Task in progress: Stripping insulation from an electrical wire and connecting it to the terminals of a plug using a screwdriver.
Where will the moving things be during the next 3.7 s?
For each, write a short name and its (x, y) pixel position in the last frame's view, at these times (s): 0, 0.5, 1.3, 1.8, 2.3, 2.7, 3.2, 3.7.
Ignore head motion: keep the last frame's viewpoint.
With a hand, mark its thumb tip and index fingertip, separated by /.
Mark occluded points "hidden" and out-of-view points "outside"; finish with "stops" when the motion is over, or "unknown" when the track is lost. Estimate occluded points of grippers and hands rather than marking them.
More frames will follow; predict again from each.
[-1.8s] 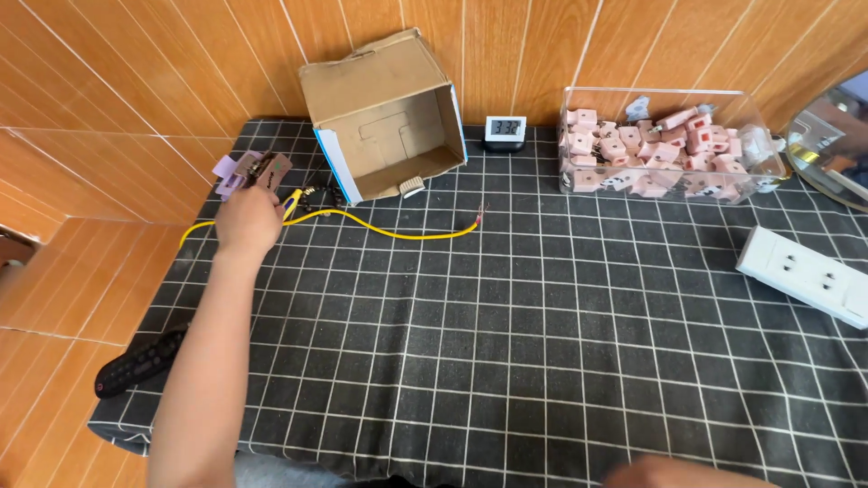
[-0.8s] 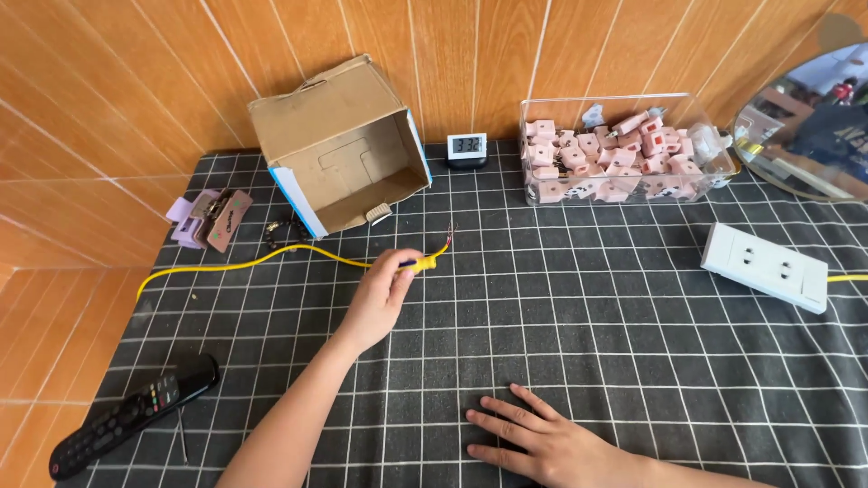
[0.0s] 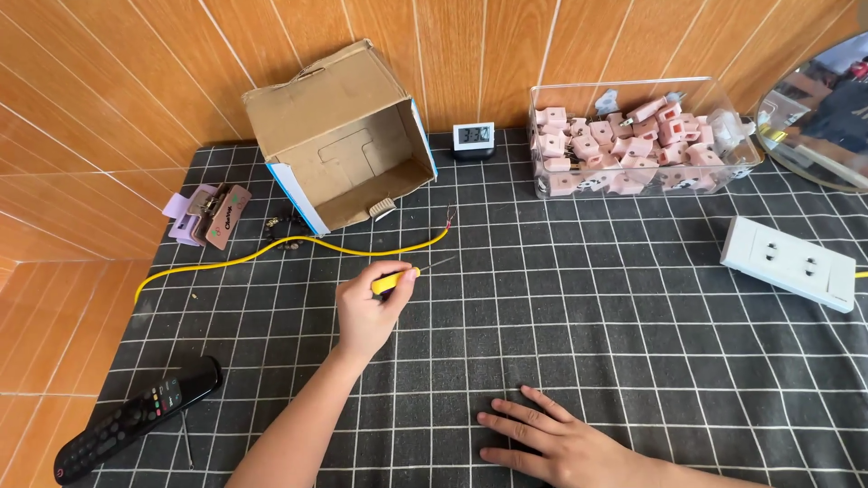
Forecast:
yellow-handled screwdriver: (404, 277) (422, 272) (469, 301) (411, 304) (436, 308) (463, 309) (398, 290) (447, 296)
left hand: (415, 275)/(409, 267) (430, 282)/(425, 268) (471, 320)/(475, 298) (417, 286)/(408, 306) (446, 303)/(442, 305) (464, 320)/(463, 306) (381, 266)/(396, 273) (446, 310)/(461, 287)

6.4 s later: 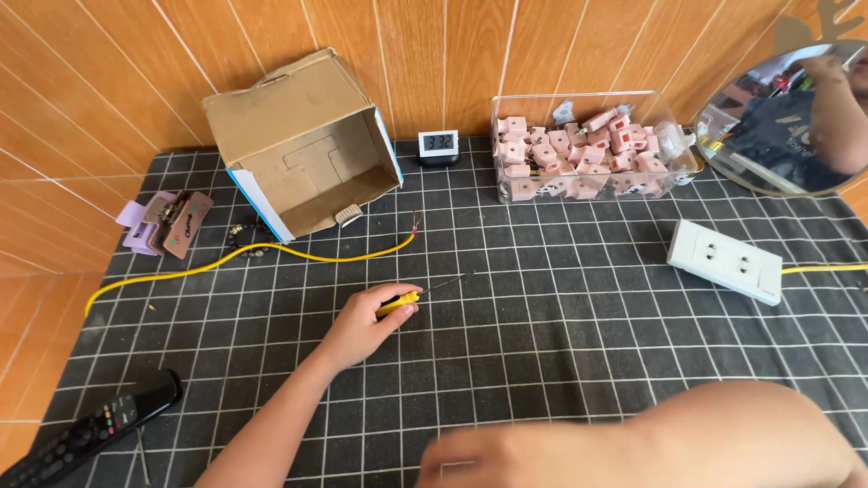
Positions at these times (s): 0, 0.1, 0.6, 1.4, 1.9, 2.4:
yellow-handled screwdriver: (410, 297) (409, 295) (406, 291) (409, 296) (408, 292) (442, 261)
pink two-pin plug: hidden hidden hidden (545, 121) (574, 253) (537, 292)
left hand: (409, 311)/(422, 290) (412, 309)/(419, 286) (401, 301)/(411, 285) (405, 305)/(413, 291) (403, 299)/(412, 284) (452, 275)/(454, 251)
right hand: outside outside (566, 147)/(560, 136) (535, 137)/(539, 109) (574, 259)/(564, 240) (541, 284)/(516, 278)

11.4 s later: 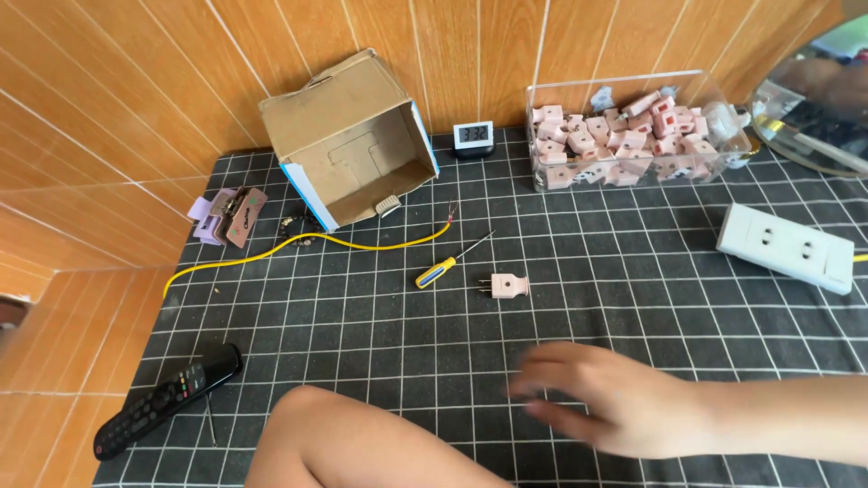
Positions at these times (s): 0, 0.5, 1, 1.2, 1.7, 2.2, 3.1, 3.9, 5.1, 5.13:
yellow-handled screwdriver: (446, 264) (446, 264) (446, 264) (442, 256) (437, 246) (473, 277) (469, 261) stops
pink two-pin plug: (507, 285) (507, 285) (507, 285) (487, 285) (524, 263) (530, 260) (531, 255) (544, 249) stops

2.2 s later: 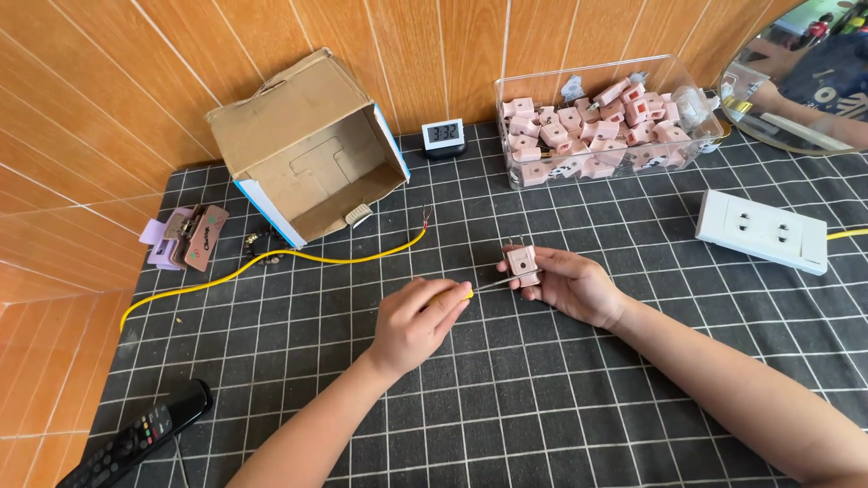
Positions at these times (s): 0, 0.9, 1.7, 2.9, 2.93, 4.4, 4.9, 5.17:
yellow-handled screwdriver: (465, 293) (460, 277) (461, 282) (458, 280) (458, 280) (475, 283) (467, 275) (467, 274)
pink two-pin plug: (522, 264) (523, 259) (536, 253) (539, 254) (539, 254) (545, 246) stops
left hand: (463, 296)/(473, 283) (452, 285)/(473, 283) (463, 292)/(472, 274) (461, 293)/(461, 268) (461, 292)/(462, 269) (462, 282)/(481, 282) (451, 279)/(469, 265) (463, 286)/(474, 264)
right hand: (541, 257)/(504, 246) (540, 254)/(511, 242) (540, 261)/(534, 231) (555, 248)/(521, 229) (555, 248)/(521, 229) (543, 263)/(546, 224) (544, 258)/(548, 221) (544, 253)/(543, 226)

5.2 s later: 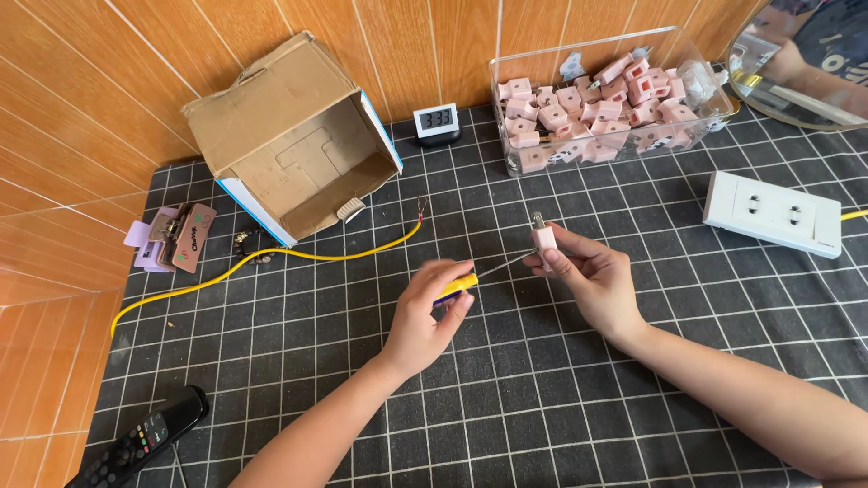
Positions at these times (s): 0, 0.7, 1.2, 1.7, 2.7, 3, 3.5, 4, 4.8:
left hand: (463, 288)/(474, 265) (450, 278)/(466, 275) (466, 288)/(467, 259) (454, 278)/(455, 254) (468, 282)/(463, 260) (442, 268)/(456, 266) (464, 284)/(467, 262) stops
right hand: (548, 251)/(547, 222) (543, 257)/(542, 224) (545, 259)/(544, 227) (543, 260)/(539, 229) (540, 257)/(536, 231) stops

